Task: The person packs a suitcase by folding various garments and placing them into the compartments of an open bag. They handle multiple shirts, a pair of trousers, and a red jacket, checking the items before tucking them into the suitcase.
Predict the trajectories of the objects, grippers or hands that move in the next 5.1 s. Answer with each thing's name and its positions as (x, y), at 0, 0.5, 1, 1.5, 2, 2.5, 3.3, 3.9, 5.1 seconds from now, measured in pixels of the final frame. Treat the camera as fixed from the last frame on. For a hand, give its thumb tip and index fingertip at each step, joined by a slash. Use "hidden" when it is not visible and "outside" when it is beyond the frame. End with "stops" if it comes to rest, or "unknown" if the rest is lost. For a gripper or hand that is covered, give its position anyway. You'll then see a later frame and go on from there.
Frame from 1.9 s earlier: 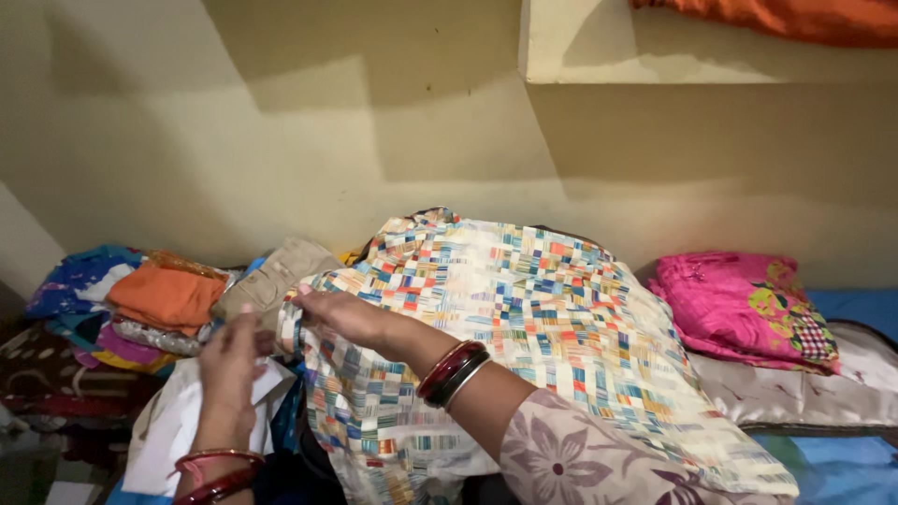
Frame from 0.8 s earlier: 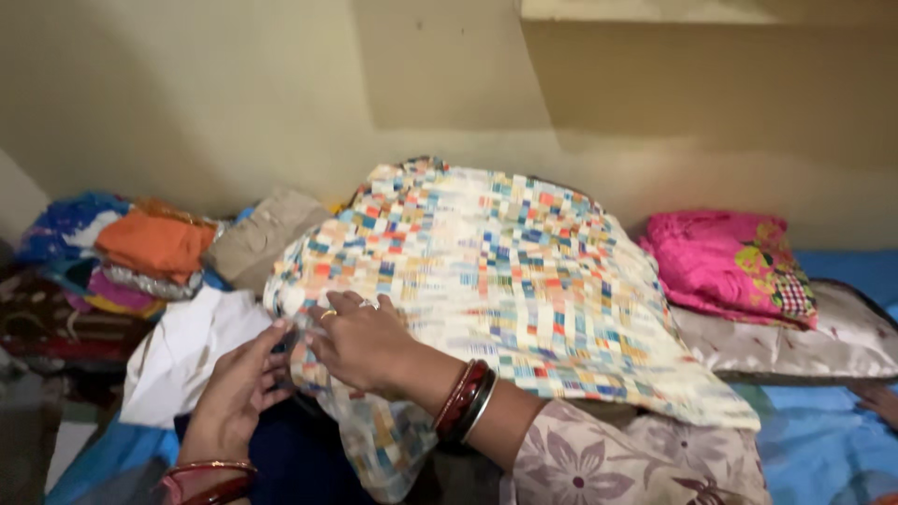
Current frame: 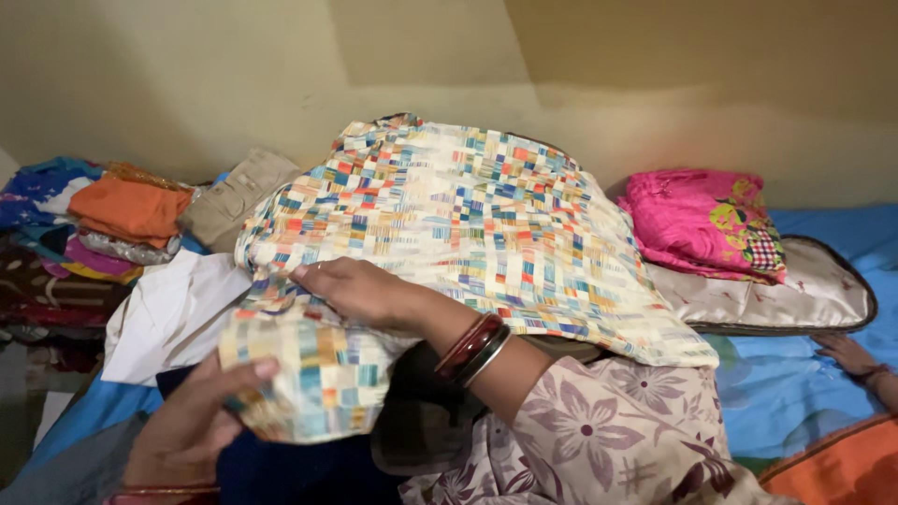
multicolored patterned cream shirt: (452, 245) (461, 246) (488, 250) (487, 238) (484, 228) (472, 250) (456, 241) (446, 239) (462, 252)
left hand: (263, 368)/(278, 329) (247, 293)/(258, 279) (281, 314)/(284, 246) (304, 260)/(314, 244) (289, 209)/(279, 212) (344, 174)/(331, 172) (271, 271)/(266, 279) (247, 277)/(241, 306) (268, 255)/(244, 241)
right hand: (298, 272)/(296, 283) (323, 349)/(288, 238) (333, 280)/(315, 238) (316, 281)/(334, 243) (451, 299)/(430, 275) (455, 241)/(455, 257) (388, 245)/(409, 258) (366, 254)/(376, 257) (369, 249)/(379, 223)

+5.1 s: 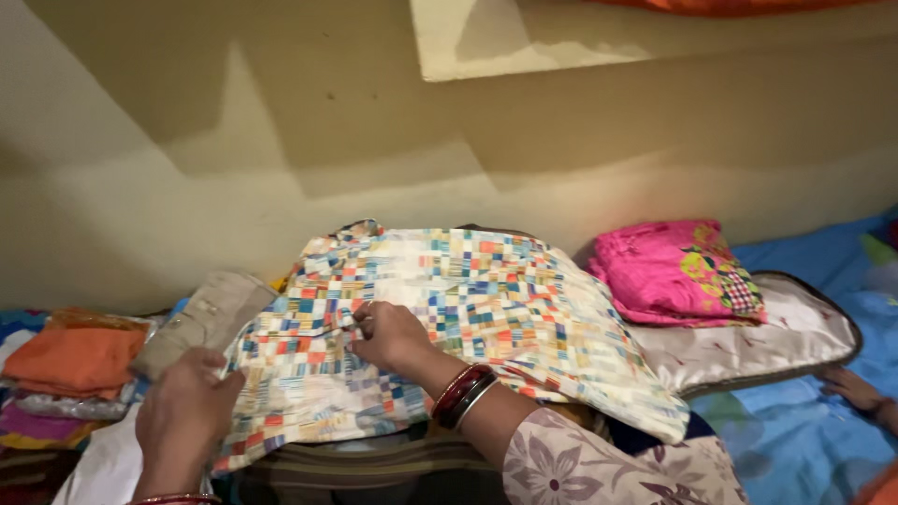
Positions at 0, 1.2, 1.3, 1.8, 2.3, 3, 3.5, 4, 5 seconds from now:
multicolored patterned cream shirt: (446, 334) (463, 298) (462, 296) (472, 310) (477, 319) (462, 329) (438, 325) (436, 314) (447, 316)
left hand: (243, 375)/(217, 363) (593, 369)/(593, 353) (600, 353)/(597, 345) (581, 352)/(562, 351) (532, 320)/(522, 319) (328, 314)/(323, 314) (308, 245)/(292, 258) (299, 197)/(297, 195) (327, 202)/(323, 188)
right hand: (349, 349)/(357, 317) (645, 374)/(639, 364) (651, 363)/(647, 358) (643, 347)/(644, 359) (631, 333)/(629, 331) (440, 340)/(438, 333) (353, 332)/(349, 319) (341, 326)/(338, 293) (345, 328)/(343, 285)

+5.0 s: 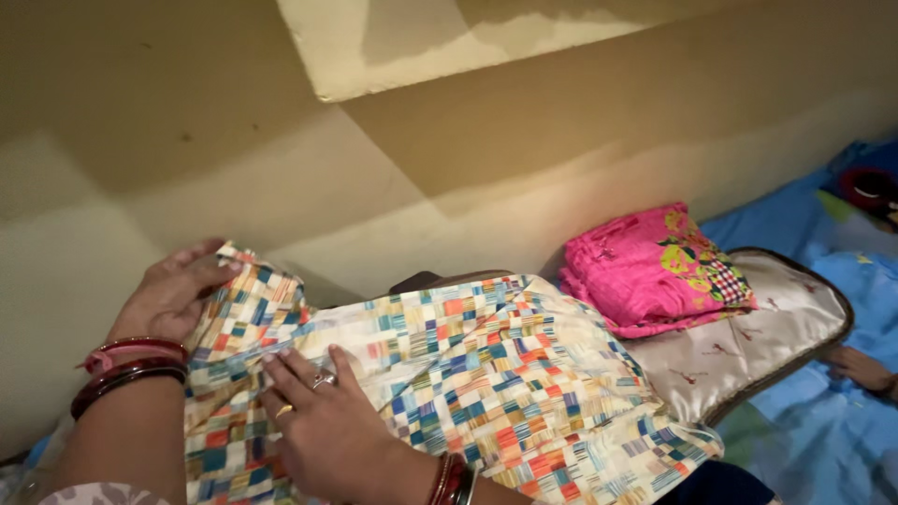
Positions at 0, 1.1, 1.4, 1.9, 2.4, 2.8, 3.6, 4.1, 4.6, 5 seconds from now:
multicolored patterned cream shirt: (421, 400) (401, 451) (423, 431) (430, 428) (433, 442) (427, 448) (425, 452) (425, 457) (426, 467) (420, 465)
left hand: (231, 270)/(225, 249) (165, 482)/(182, 459) (183, 404)/(157, 419) (152, 429)/(139, 411) outside/(276, 485) outside outside outside outside outside
right hand: (282, 456)/(270, 393) (330, 409)/(322, 423) (329, 434)/(340, 427) (331, 432)/(343, 426) (335, 411)/(317, 430) (322, 440)/(342, 429) outside/(301, 504) outside/(334, 484) outside/(317, 497) outside/(325, 497)

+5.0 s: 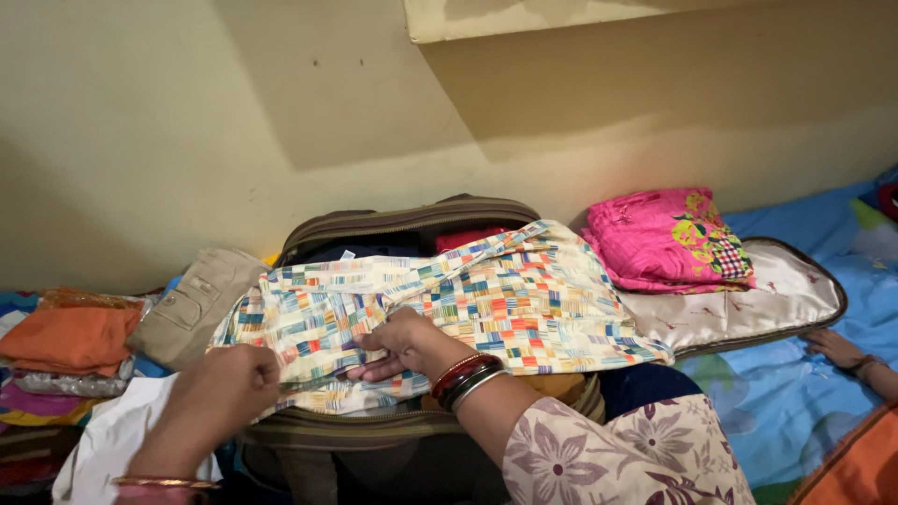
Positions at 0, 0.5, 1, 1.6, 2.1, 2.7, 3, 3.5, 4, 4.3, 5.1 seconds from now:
multicolored patterned cream shirt: (442, 316) (445, 316) (456, 310) (507, 307) (515, 313) (499, 311) (467, 310) (449, 307) (432, 315) (425, 320) (430, 325)
left hand: (272, 391)/(264, 387) (289, 333)/(282, 335) (471, 243)/(466, 241) (527, 249)/(518, 240) (546, 307)/(568, 290) (553, 305)/(587, 297) (559, 310)/(594, 297) (431, 295)/(431, 290) (387, 316)/(390, 317) (341, 282)/(340, 272) (257, 302)/(237, 305)
right hand: (358, 338)/(369, 341) (369, 317)/(389, 339) (504, 257)/(500, 262) (545, 253)/(516, 264) (565, 274)/(590, 282) (594, 276)/(590, 279) (599, 283)/(612, 272) (512, 251)/(502, 240) (491, 281)/(483, 264) (464, 289)/(467, 266) (337, 375)/(333, 314)

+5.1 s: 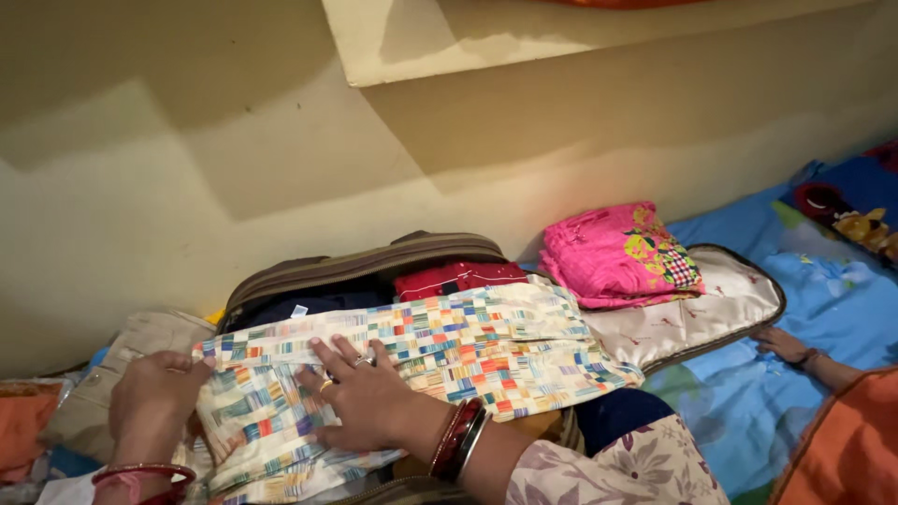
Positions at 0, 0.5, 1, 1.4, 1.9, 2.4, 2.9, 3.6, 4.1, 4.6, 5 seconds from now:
multicolored patterned cream shirt: (407, 368) (419, 366) (397, 368) (410, 348) (429, 345) (421, 352) (392, 377) (325, 397) (296, 412) (306, 400) (277, 421)
left hand: (215, 365)/(193, 371) (213, 389)/(213, 385) (434, 303)/(428, 300) (556, 313)/(548, 311) (562, 326)/(554, 327) (560, 318)/(551, 317) (379, 261)/(370, 253) (163, 400)/(149, 385) (111, 380)/(104, 374) (258, 378)/(223, 348) (286, 351)/(261, 329)
right hand: (312, 439)/(302, 370) (329, 431)/(319, 371) (455, 305)/(458, 277) (566, 320)/(590, 322) (583, 305)/(568, 327) (571, 303)/(561, 303) (427, 242)/(426, 243) (216, 387)/(238, 356) (213, 361)/(209, 375) (299, 469)/(279, 377) (384, 368)/(412, 332)

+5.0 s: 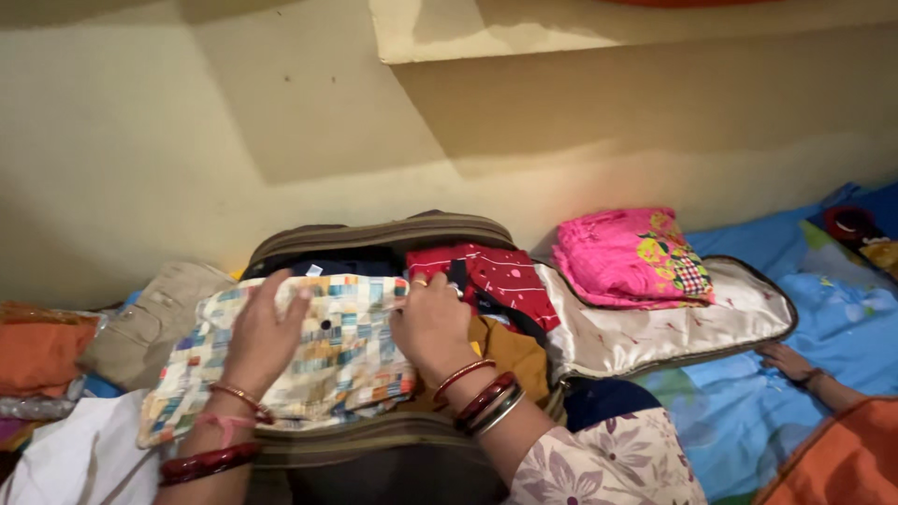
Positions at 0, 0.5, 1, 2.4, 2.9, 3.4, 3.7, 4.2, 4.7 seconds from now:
multicolored patterned cream shirt: (295, 351) (291, 349) (282, 345) (244, 356) (260, 355) (258, 357) stops
left hand: (308, 293)/(288, 274) (367, 300)/(365, 298) (350, 317)/(356, 315) (208, 352)/(193, 341) (238, 322)/(235, 304) (214, 308)/(225, 299) (214, 314)/(231, 304) (203, 285)/(209, 284) (218, 315)/(222, 324)
right hand: (391, 318)/(418, 291) (389, 331)/(407, 334) (376, 319)/(379, 310) (231, 360)/(252, 303) (229, 398)/(273, 302) (237, 397)/(219, 338) (218, 406)/(227, 342) (224, 413)/(235, 352) (230, 412)/(243, 319)

